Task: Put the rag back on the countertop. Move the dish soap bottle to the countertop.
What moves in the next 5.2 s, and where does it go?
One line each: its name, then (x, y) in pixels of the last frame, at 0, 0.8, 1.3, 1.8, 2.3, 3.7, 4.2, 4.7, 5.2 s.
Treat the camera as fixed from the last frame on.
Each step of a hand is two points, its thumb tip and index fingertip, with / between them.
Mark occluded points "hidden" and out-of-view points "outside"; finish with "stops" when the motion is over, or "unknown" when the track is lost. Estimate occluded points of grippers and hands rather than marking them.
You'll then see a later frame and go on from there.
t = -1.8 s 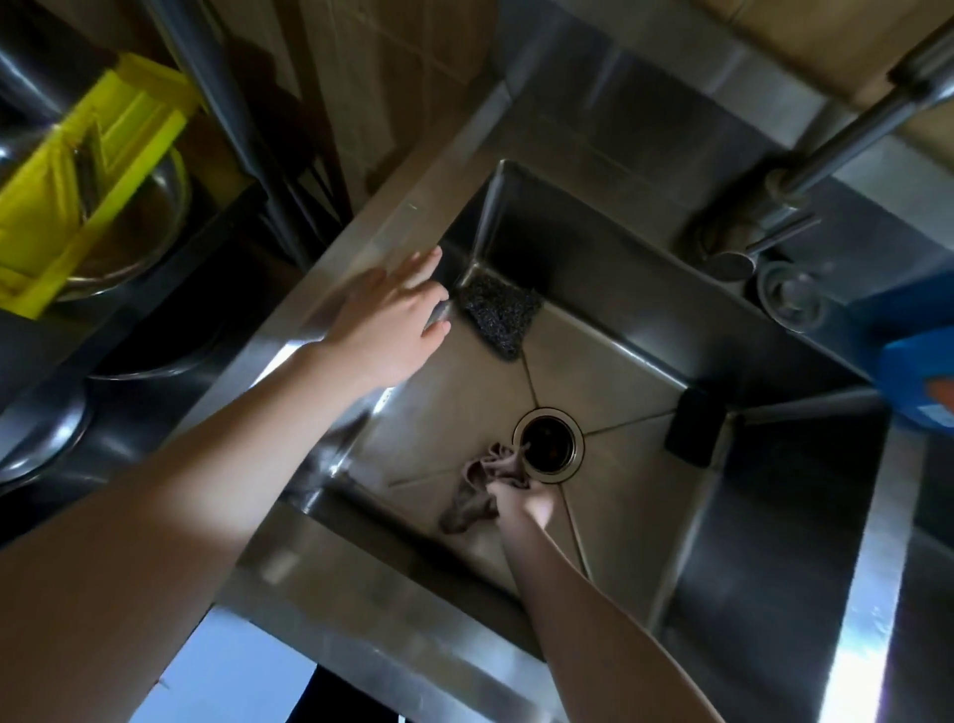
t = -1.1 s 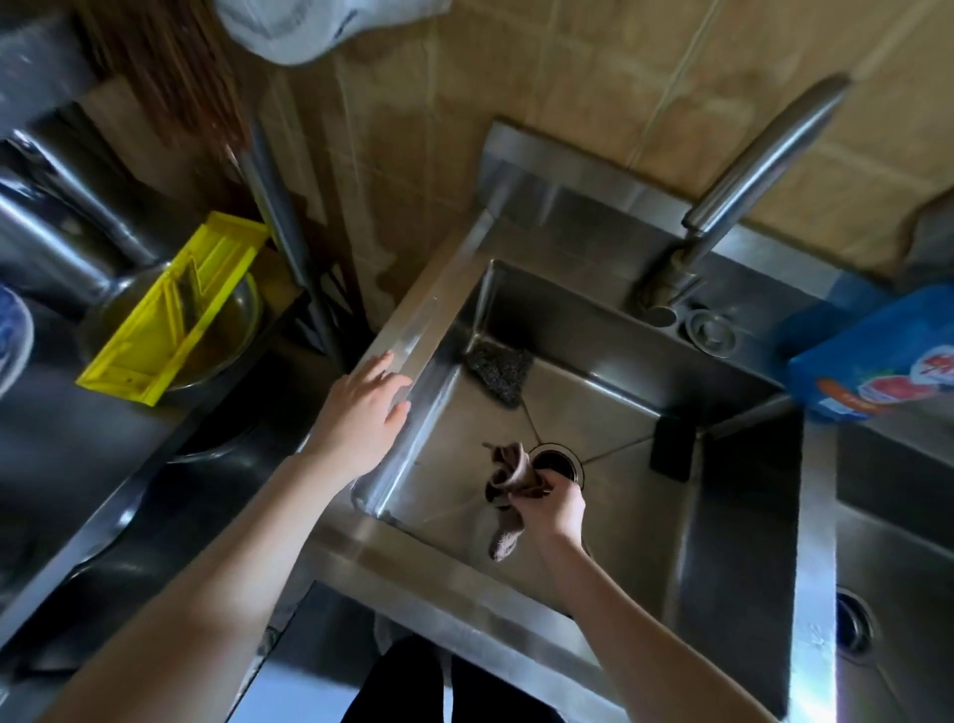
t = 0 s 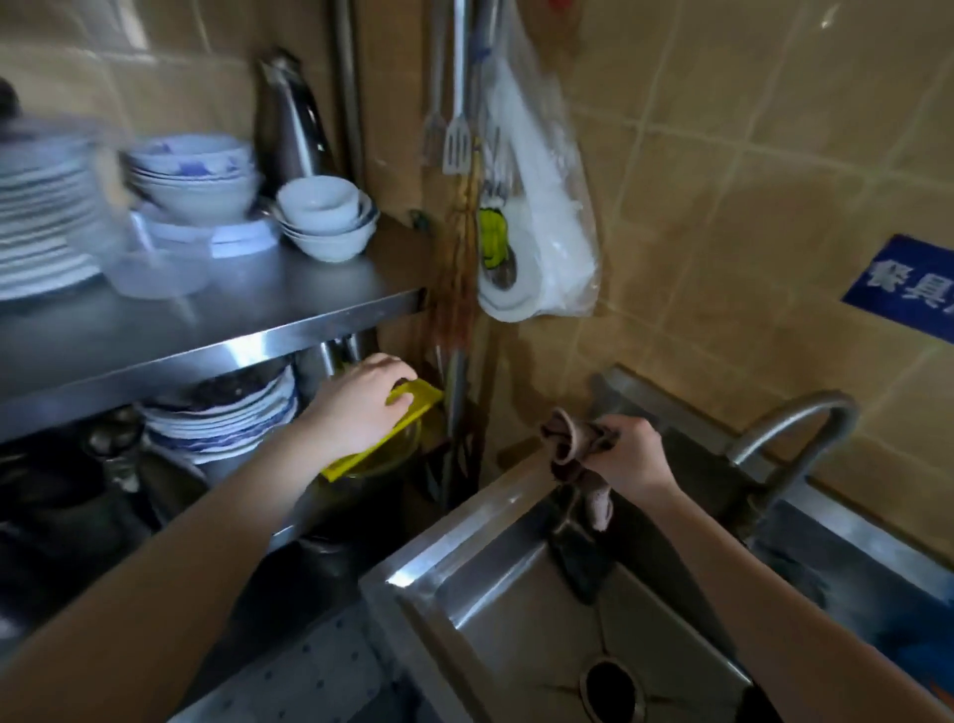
brown rag: (577, 458) (329, 254) (303, 267) (322, 264) (334, 269) hidden hidden hidden hidden
blue dish soap pump bottle: (927, 663) (927, 663) (927, 663) (927, 663) (927, 663) (927, 663) (927, 663) (927, 663) outside
left hand: (411, 392)/(415, 375) (188, 314)/(204, 300) (185, 302)/(196, 291) (254, 310)/(268, 297) (388, 311)/(399, 298) (810, 481)/(830, 473) outside outside outside
right hand: (581, 461)/(581, 447) (357, 263)/(351, 254) (348, 281)/(332, 271) (396, 300)/(384, 267) (508, 344)/(497, 315) outside outside outside outside

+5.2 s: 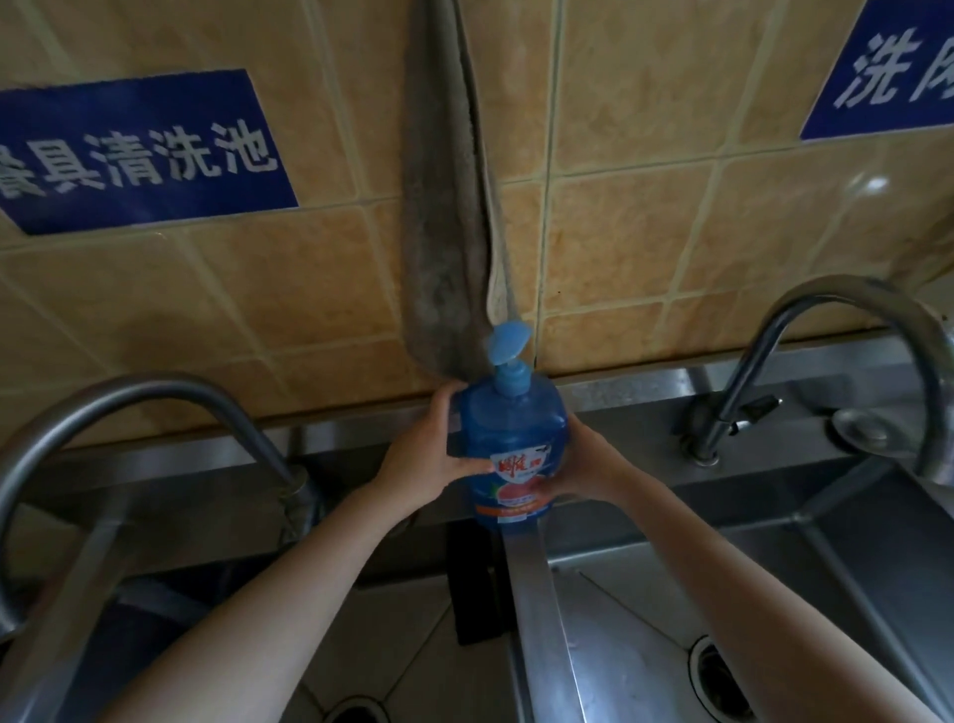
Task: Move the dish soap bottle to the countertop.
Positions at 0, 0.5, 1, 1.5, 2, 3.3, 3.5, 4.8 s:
blue dish soap pump bottle: (511, 440) (511, 441) (530, 499) (524, 535) outside hidden hidden hidden
left hand: (496, 460)/(470, 381) (498, 464)/(487, 386) (512, 529)/(497, 443) (501, 589)/(485, 444) outside unknown
right hand: (527, 499)/(540, 403) (527, 500)/(529, 422) (545, 565)/(544, 472) (554, 611)/(550, 503) outside/(261, 613) unknown

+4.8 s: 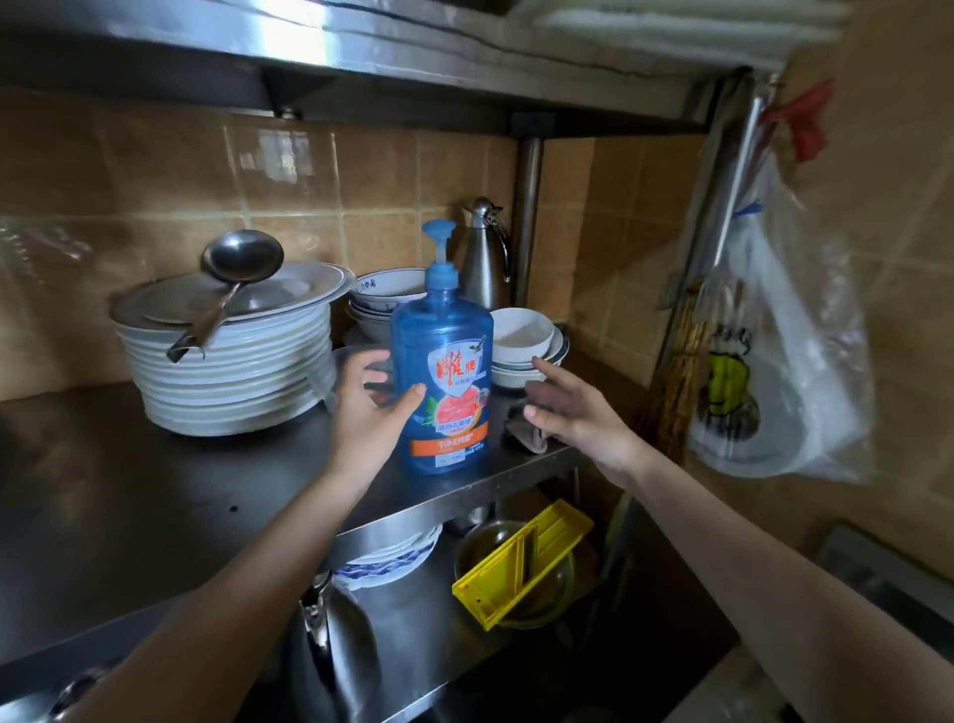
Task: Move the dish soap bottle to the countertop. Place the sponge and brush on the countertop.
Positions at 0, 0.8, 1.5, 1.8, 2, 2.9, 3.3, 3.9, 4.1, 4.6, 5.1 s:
left hand: (424, 387)/(390, 354) (696, 494)/(702, 464) (874, 659)/(881, 645) outside outside outside outside outside outside outside outside
right hand: (526, 415)/(531, 362) (858, 550)/(858, 497) outside outside outside outside outside outside outside outside outside

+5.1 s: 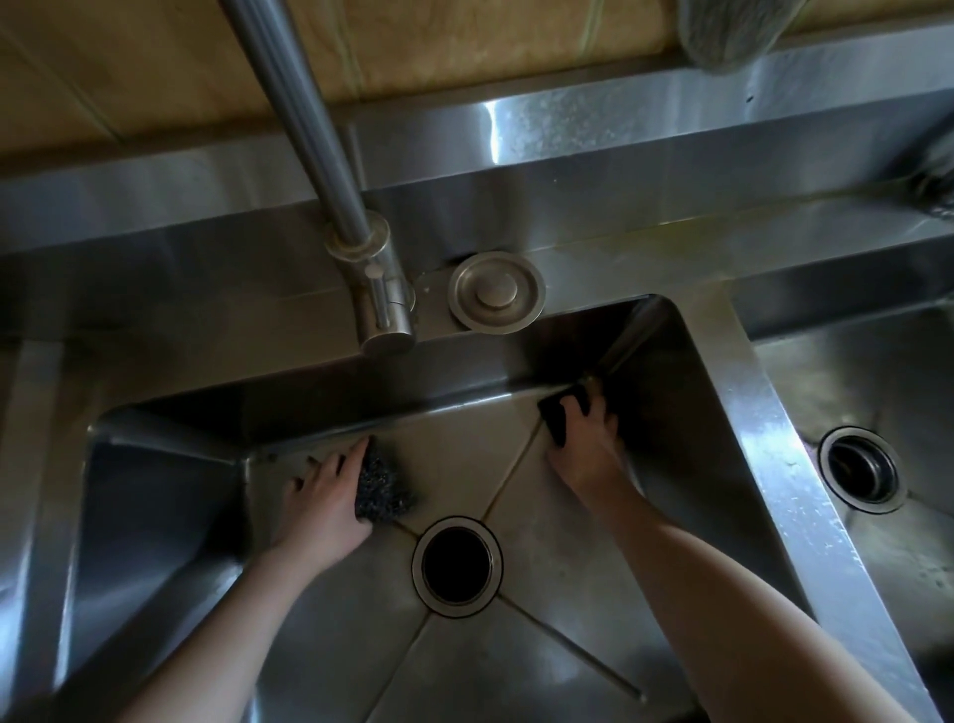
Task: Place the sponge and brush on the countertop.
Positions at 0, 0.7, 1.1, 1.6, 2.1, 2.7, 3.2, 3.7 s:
steel wool scrubber: (374, 486) (322, 533) (170, 584) outside hidden hidden hidden hidden
black rectangular sponge: (566, 411) (534, 454) (476, 457) (45, 638) hidden hidden hidden hidden
left hand: (370, 513)/(359, 430) (324, 576)/(293, 465) (164, 662)/(113, 542) outside unknown
right hand: (556, 450)/(564, 406) (533, 521)/(532, 445) (481, 569)/(459, 463) outside unknown

